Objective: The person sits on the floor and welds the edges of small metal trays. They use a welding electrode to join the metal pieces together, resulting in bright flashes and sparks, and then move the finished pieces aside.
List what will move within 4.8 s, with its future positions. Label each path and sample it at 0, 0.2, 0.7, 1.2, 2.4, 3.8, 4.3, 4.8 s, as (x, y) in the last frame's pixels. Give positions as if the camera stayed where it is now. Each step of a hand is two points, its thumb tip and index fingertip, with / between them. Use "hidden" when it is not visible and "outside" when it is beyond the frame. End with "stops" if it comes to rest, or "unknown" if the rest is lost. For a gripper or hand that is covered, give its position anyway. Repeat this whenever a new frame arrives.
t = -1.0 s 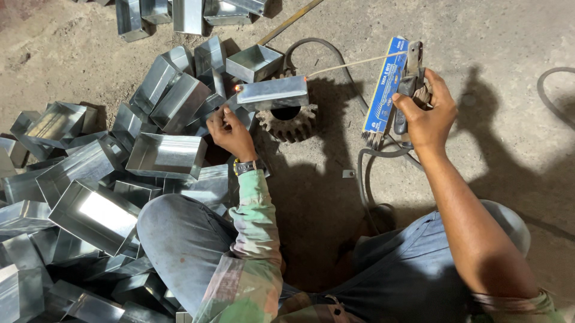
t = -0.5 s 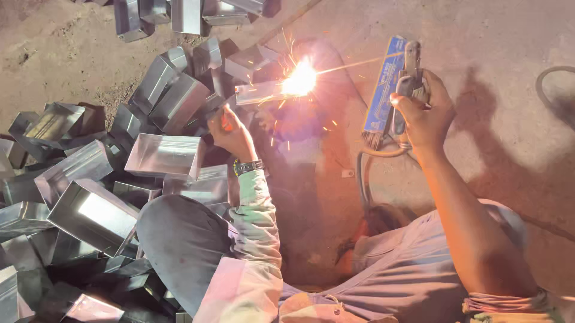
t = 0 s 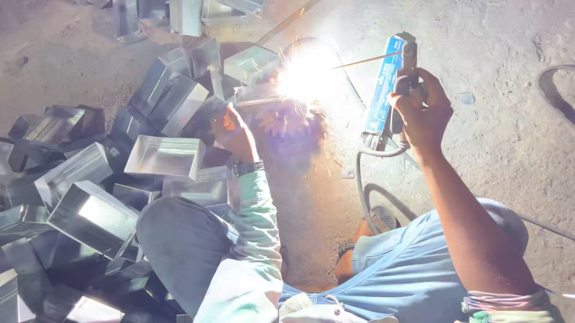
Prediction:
welding electrode holder with rod: (405, 81) (416, 78) (408, 78) (403, 79) (411, 78) (397, 83) (394, 84) (417, 74)
small rectangular metal tray: (270, 94) (270, 95) (273, 91) (272, 92) (276, 110) (267, 86) stops
left hand: (231, 108)/(229, 108) (237, 99)/(236, 94) (234, 95)/(235, 93) (231, 98)/(231, 96) (282, 105)/(281, 106) (231, 126)/(227, 126) (231, 126)/(227, 125) (249, 93)/(251, 98)
right hand: (396, 98)/(409, 72) (406, 92)/(423, 65) (395, 92)/(419, 67) (393, 95)/(412, 70) (400, 90)/(421, 68) (388, 100)/(406, 74) (383, 100)/(402, 73) (403, 88)/(423, 62)

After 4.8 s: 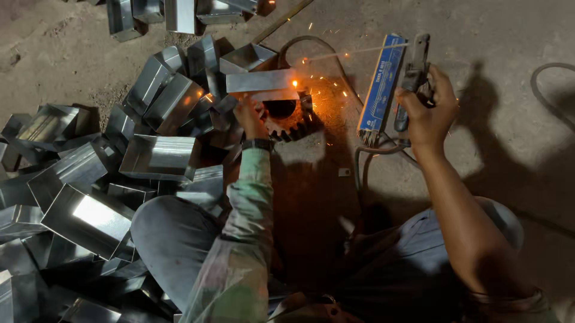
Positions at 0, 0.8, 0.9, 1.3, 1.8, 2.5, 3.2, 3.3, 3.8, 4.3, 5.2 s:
welding electrode holder with rod: (412, 77) (406, 82) (408, 81) (398, 84) (402, 81) (399, 79) (392, 80) (390, 84) (392, 83) (399, 79) (391, 83)
small rectangular metal tray: (262, 84) (269, 96) (268, 96) (266, 103) (278, 118) (268, 91) stops
left hand: (245, 96)/(247, 100) (277, 83)/(276, 79) (276, 85)/(275, 81) (236, 100)/(233, 97) (275, 123)/(270, 117) (254, 82)/(255, 79) (258, 98)/(257, 73) (258, 97)/(258, 74) (255, 92)/(261, 75) stops
right hand: (399, 91)/(418, 65) (396, 94)/(417, 70) (395, 94)/(417, 70) (386, 98)/(409, 73) (394, 93)/(416, 66) (389, 94)/(411, 68) (380, 97)/(404, 69) (380, 98)/(403, 69) (382, 101)/(400, 72) (383, 98)/(405, 69) (380, 101)/(399, 73)

